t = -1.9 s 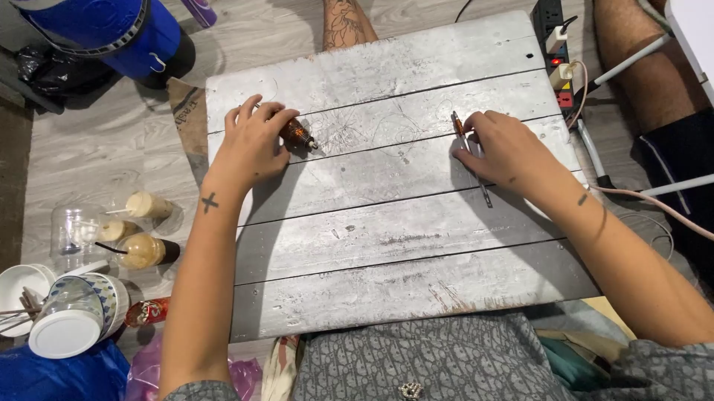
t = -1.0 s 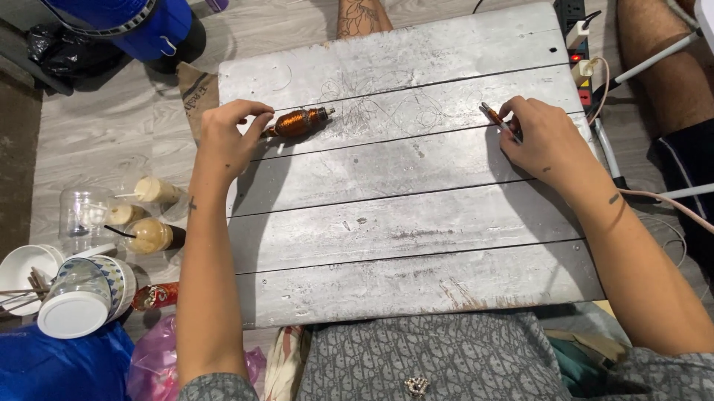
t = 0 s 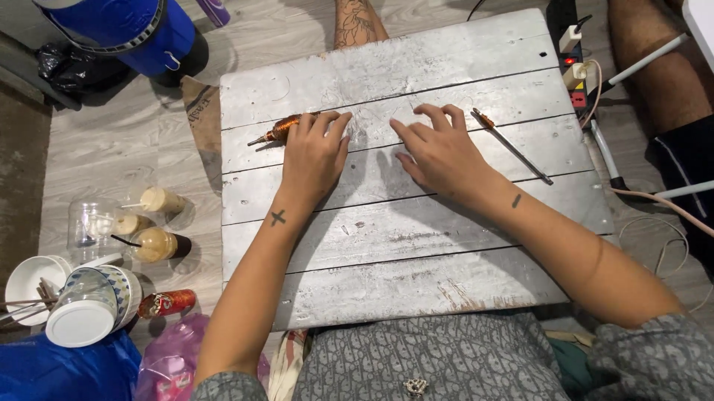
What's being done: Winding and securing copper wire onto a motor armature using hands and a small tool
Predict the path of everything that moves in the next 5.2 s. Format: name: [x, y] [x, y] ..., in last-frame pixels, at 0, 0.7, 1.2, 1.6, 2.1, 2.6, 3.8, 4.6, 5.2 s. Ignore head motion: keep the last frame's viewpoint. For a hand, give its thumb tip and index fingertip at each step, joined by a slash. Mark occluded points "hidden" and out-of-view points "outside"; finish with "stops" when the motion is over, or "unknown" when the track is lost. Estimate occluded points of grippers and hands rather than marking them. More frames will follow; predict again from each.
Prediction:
thin metal rod with small copper coil: [511, 146] [511, 146] [511, 146] [499, 133] [503, 126] [502, 114] [557, 40] [498, 74] [508, 75]
left hand: [345, 136]/[348, 114] [346, 136]/[345, 136] [344, 143]/[351, 119] [409, 146]/[414, 135] [448, 126]/[454, 119] [466, 119]/[463, 112] [447, 134]/[455, 128] [478, 83]/[491, 92] [471, 89]/[480, 95]
right hand: [401, 152]/[391, 121] [403, 168]/[403, 168] [499, 97]/[488, 88] [494, 134]/[498, 125] [497, 131]/[499, 125] [491, 116]/[493, 108] [552, 36]/[547, 26] [498, 81]/[488, 63] [509, 79]/[508, 74]

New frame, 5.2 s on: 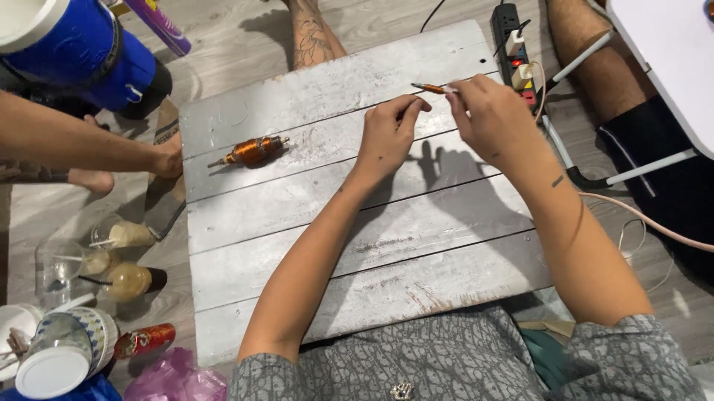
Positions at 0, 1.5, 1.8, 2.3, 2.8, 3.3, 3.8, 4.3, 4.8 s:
thin metal rod with small copper coil: [448, 91] [457, 129] [462, 104] [463, 102] [462, 121] [450, 117] [456, 116] [457, 117] [458, 124]
left hand: [418, 106]/[428, 110] [406, 131]/[414, 132] [415, 129]/[419, 130] [417, 130]/[420, 131] [412, 132]/[418, 133] [406, 131]/[409, 126] [425, 127]/[422, 133] [419, 134]/[422, 136] [406, 137]/[417, 134]
right hand: [452, 94]/[451, 89] [454, 134]/[451, 130] [459, 103]/[458, 100] [461, 106]/[457, 103] [462, 129]/[459, 126] [452, 116]/[456, 112] [460, 120]/[454, 123] [448, 119]/[441, 111] [442, 129]/[439, 110]

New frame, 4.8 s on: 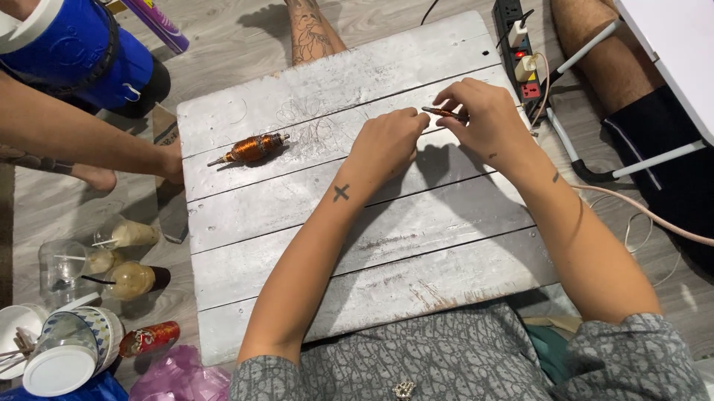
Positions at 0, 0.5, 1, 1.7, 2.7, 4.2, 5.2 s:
thin metal rod with small copper coil: [457, 116] [455, 114] [460, 113] [452, 131] [444, 141] [431, 151] [421, 155]
left hand: [405, 131]/[416, 127] [405, 125]/[412, 125] [381, 140]/[383, 103] [369, 153]/[371, 149] [373, 160]/[374, 153] [383, 165]/[384, 161] [387, 164]/[386, 163]
right hand: [441, 121]/[438, 102] [436, 118]/[433, 107] [442, 118]/[434, 110] [419, 136]/[406, 130] [410, 152]/[398, 146] [402, 164]/[392, 157] [401, 171]/[396, 162]

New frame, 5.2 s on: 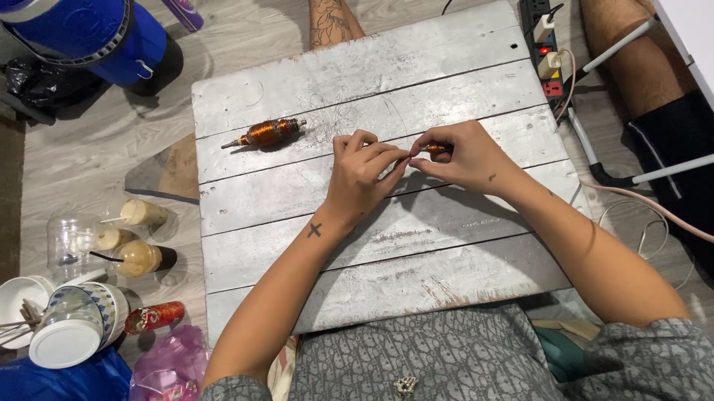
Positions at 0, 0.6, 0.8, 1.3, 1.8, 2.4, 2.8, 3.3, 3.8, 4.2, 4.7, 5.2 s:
thin metal rod with small copper coil: [442, 148] [435, 157] [435, 156] [437, 156] [443, 152] [439, 150] [424, 140] [413, 121] [421, 120] [427, 117] [397, 123] [370, 147]
left hand: [407, 156]/[406, 155] [406, 157]/[415, 143] [406, 156]/[414, 136] [403, 162]/[413, 151] [409, 166]/[405, 167] [401, 159]/[400, 161] [392, 157]/[391, 159] [378, 150]/[379, 152] [373, 145]/[372, 146] [368, 137]/[364, 130] [386, 157]/[385, 157] [372, 157]/[354, 120]
right hand: [420, 163]/[415, 154] [417, 171]/[419, 162] [418, 172]/[420, 163] [417, 170]/[416, 162] [421, 167]/[420, 155] [422, 161]/[419, 155] [419, 151]/[404, 141] [409, 150]/[392, 134] [392, 143]/[395, 136] [391, 134]/[385, 128] [396, 121]/[386, 127] [380, 132]/[365, 130]

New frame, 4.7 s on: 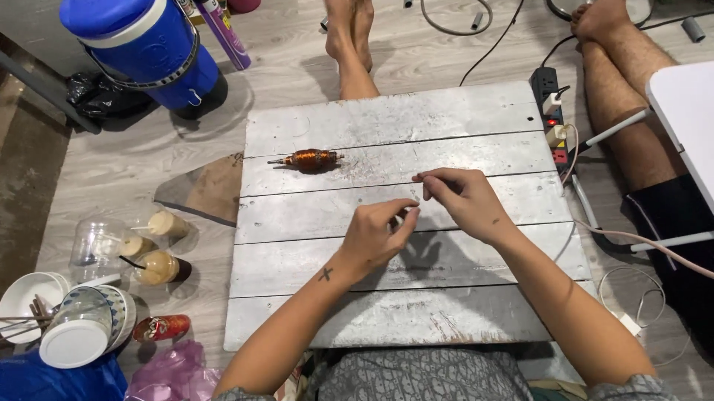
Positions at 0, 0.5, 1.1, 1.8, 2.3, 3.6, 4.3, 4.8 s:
thin metal rod with small copper coil: [430, 180] [406, 198] [383, 204] [384, 219] [375, 196] [387, 217] [382, 203] [376, 196]
left hand: [418, 208]/[416, 208] [410, 207]/[398, 174] [393, 205]/[400, 196] [409, 223]/[406, 226] [391, 196]/[393, 198] [403, 220]/[396, 219] [397, 206]/[395, 205] [394, 194]/[392, 196]
right hand: [429, 179]/[419, 182] [416, 186]/[402, 183] [400, 196]/[392, 198] [409, 201]/[406, 199] [409, 204]/[406, 200] [410, 212]/[407, 210] [410, 207]/[405, 202] [407, 202]/[400, 197]

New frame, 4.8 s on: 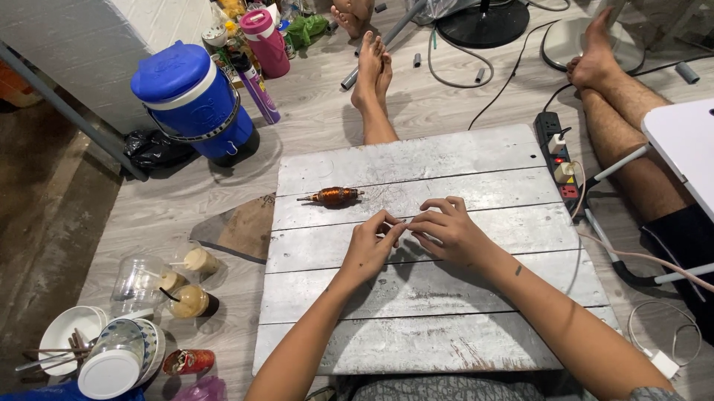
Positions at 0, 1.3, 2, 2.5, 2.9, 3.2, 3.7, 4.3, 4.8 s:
thin metal rod with small copper coil: [385, 228] [368, 226] [381, 235] [385, 236] stops
left hand: [402, 226]/[401, 228] [380, 216]/[383, 219] [396, 224]/[398, 228] [401, 228]/[404, 230] [403, 231]/[403, 234] [403, 232]/[404, 235] [407, 232]/[406, 237] [400, 234]/[403, 237] [401, 235]/[403, 240]
right hand: [414, 234]/[408, 228] [429, 213]/[418, 204] [408, 233]/[405, 233] [414, 232]/[414, 226] [416, 235]/[415, 229] [415, 236]/[414, 233] [422, 232]/[423, 240] [416, 235]/[416, 234] [419, 235]/[416, 227]

